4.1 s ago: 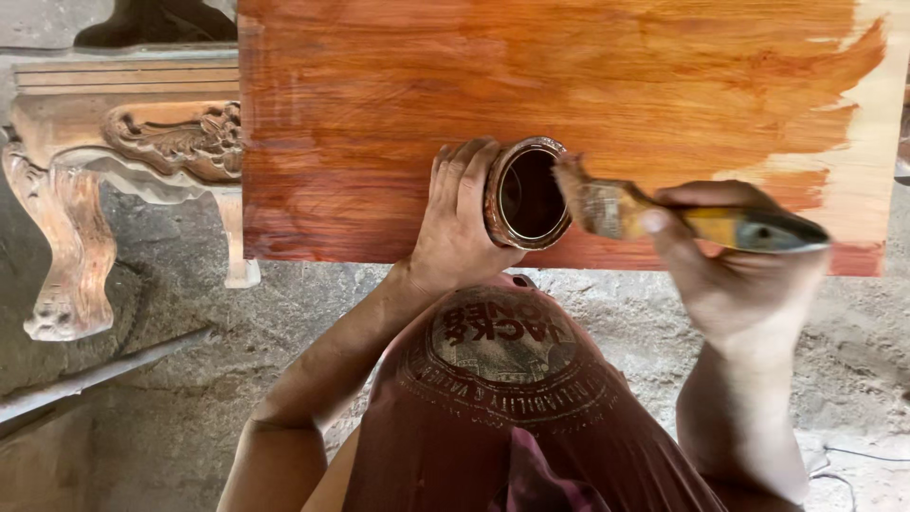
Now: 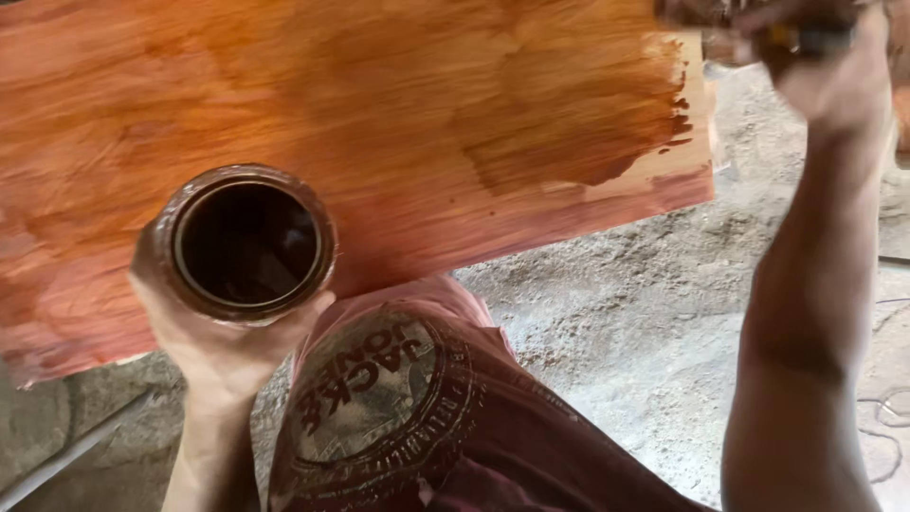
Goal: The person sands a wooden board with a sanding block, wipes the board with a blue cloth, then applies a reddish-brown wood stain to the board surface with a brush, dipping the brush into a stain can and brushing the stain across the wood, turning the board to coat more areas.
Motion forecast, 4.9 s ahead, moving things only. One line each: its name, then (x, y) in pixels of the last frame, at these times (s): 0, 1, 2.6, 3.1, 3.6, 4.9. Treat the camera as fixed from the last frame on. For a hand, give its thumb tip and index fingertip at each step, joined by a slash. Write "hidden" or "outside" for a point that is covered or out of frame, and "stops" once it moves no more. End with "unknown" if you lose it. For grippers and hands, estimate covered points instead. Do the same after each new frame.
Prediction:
orange can of wood stain: (246, 246) (211, 242) (242, 243) (245, 234) (237, 242) (208, 274)
yellow-handled paintbrush: (761, 26) (749, 191) hidden hidden (673, 27) hidden
left hand: (323, 284)/(174, 226) (292, 301)/(138, 219) (310, 306)/(174, 216) (314, 294)/(179, 208) (314, 291)/(163, 207) (290, 312)/(119, 252)
right hand: (757, 57)/(757, 57) (714, 169)/(691, 191) (757, 141)/(741, 153) (721, 81)/(710, 74) (671, 16)/(670, 34) unknown

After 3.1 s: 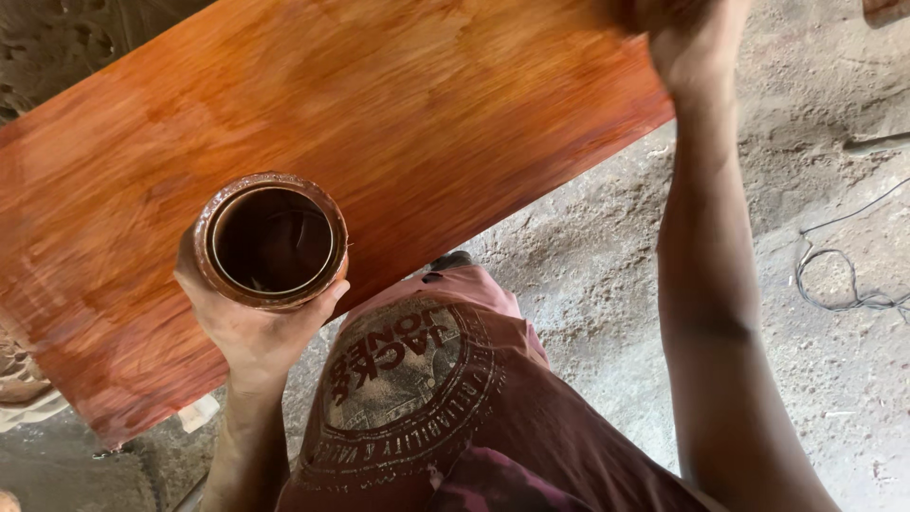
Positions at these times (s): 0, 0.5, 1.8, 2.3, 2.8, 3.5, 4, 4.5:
orange can of wood stain: (270, 242) (265, 250) (248, 284) (206, 310) (200, 314) (223, 261) (258, 243) (252, 229)
yellow-handled paintbrush: hidden outside hidden (217, 40) (293, 78) (398, 131) (696, 41) (733, 119)
left hand: (342, 283)/(211, 231) (341, 281)/(198, 232) (325, 303)/(172, 280) (297, 323)/(138, 315) (285, 330)/(124, 313) (307, 296)/(153, 258) (336, 281)/(200, 234) (332, 271)/(194, 223)

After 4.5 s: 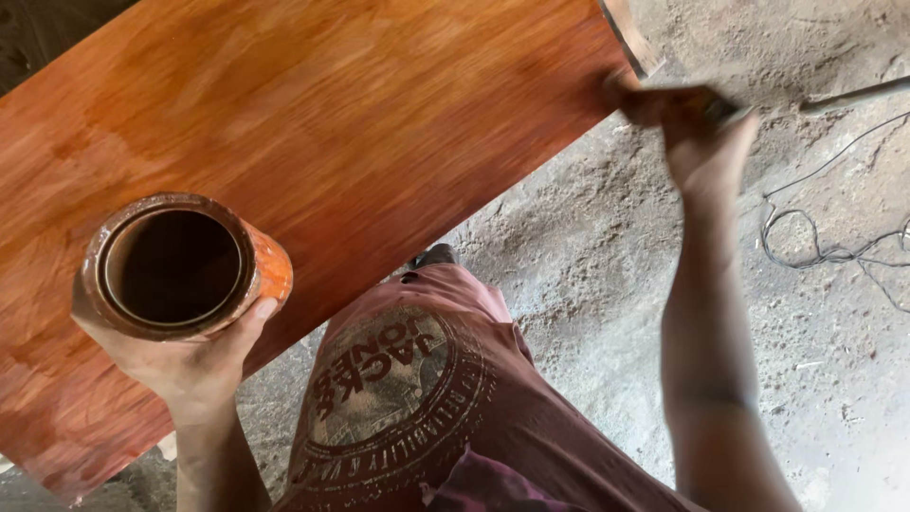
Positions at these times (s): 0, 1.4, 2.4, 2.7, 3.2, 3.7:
rectangular wooden board: (270, 171) (270, 171) (270, 171) (255, 150) (322, 177) (240, 293)
orange can of wood stain: (181, 267) outside outside stops
yellow-handled paintbrush: (680, 102) outside outside stops
left hand: (278, 300)/(111, 269) outside (45, 458)/(27, 453) (124, 435)/(135, 412) (162, 477)/(141, 467) outside
right hand: (672, 87)/(642, 105) outside (71, 405)/outside (371, 271)/(359, 214) (498, 196)/(493, 169) (566, 107)/(562, 84)

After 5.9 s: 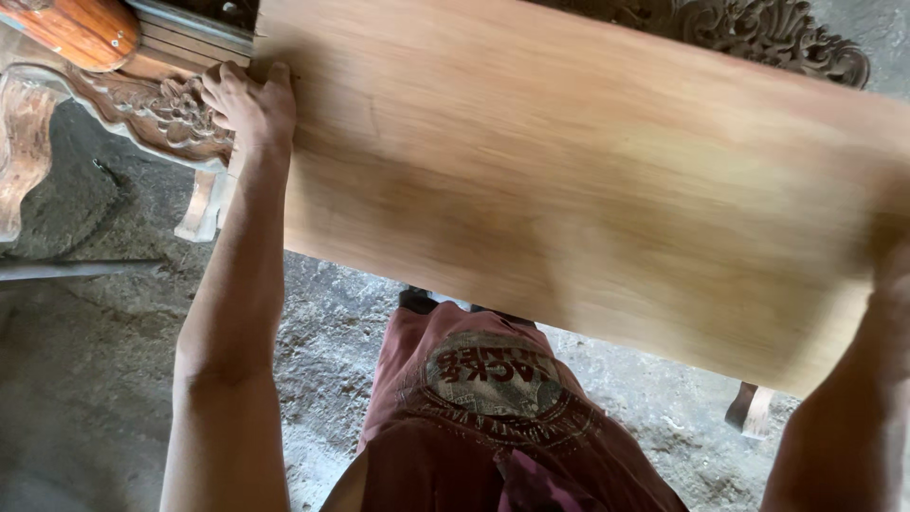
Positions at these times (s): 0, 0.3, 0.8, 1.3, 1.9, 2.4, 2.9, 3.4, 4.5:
rectangular wooden board: (590, 185) (562, 186) (471, 153) stops
orange can of wood stain: (82, 28) (82, 28) (82, 28) (82, 28) outside (145, 70) (147, 115) (175, 124) (186, 102)
yellow-handled paintbrush: (3, 19) (3, 19) (3, 19) (3, 19) (3, 19) (181, 87) (122, 132) (225, 154) (562, 169)
left hand: (277, 66)/(231, 64) (327, 88)/(265, 50) (257, 173)/(239, 166) (185, 119)/(76, 82) (207, 28)/outside (225, 109)/(113, 46) (260, 168)/(124, 87) (270, 173)/(164, 94) (258, 171)/(168, 93)
right hand: (817, 189)/(874, 174) (722, 221)/(790, 178) (515, 235)/(563, 178) (479, 212)/(481, 198) (427, 216)/(422, 203) (200, 160)/(139, 121) (217, 169)/(219, 147) (224, 154)/(217, 135) (603, 162)/(616, 177)

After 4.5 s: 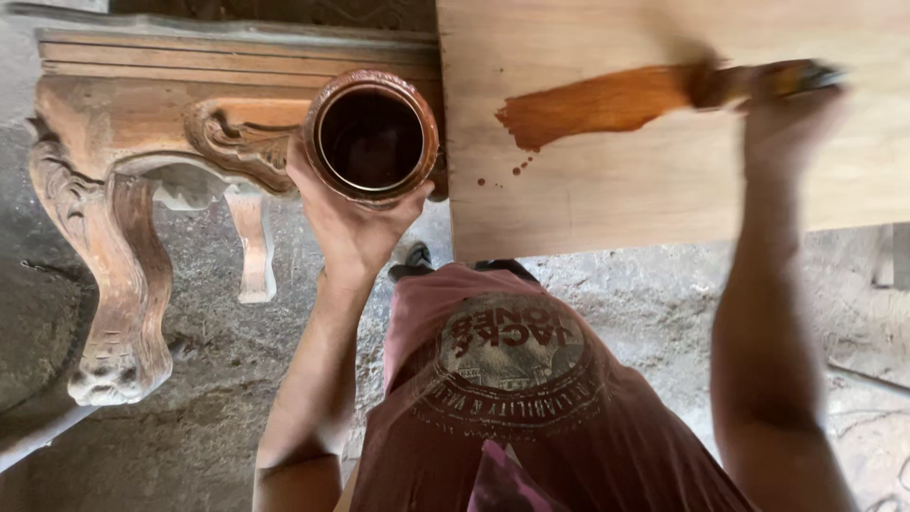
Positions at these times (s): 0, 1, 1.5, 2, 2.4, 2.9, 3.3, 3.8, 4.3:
orange can of wood stain: (370, 137) (362, 137) (361, 134) (359, 133) (355, 135) (354, 137) (351, 140) (293, 217) (399, 331)
yellow-handled paintbrush: (761, 81) (482, 66) outside (473, 107) (484, 222) (465, 70) (520, 249) (545, 273) (754, 260)
left hand: (432, 187)/(305, 136) (426, 178)/(298, 124) (426, 180)/(293, 124) (422, 179)/(293, 120) (423, 189)/(289, 126) (419, 192)/(290, 128) (413, 197)/(286, 124) (364, 244)/(224, 206) (439, 335)/(320, 300)
right hand: (735, 67)/(748, 78) (483, 79)/(490, 81) outside outside (486, 209)/(485, 211) (472, 97)/(479, 99) (500, 244)/(506, 248) (515, 253)/(524, 251) (723, 235)/(721, 235)

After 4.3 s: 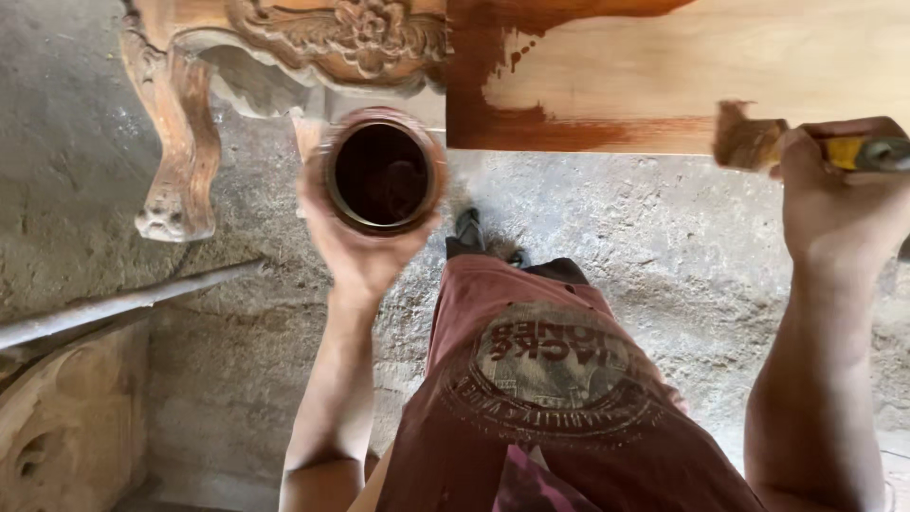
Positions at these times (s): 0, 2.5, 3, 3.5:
orange can of wood stain: (381, 171) (347, 109) (347, 124) (349, 119)
yellow-handled paintbrush: (813, 148) (587, 122) (855, 57) outside
left hand: (438, 211)/(324, 145) (416, 162)/(289, 100) (412, 173)/(282, 121) (419, 168)/(291, 117)
right hand: (797, 145)/(795, 145) (580, 108)/(584, 106) (847, 47)/(821, 45) outside

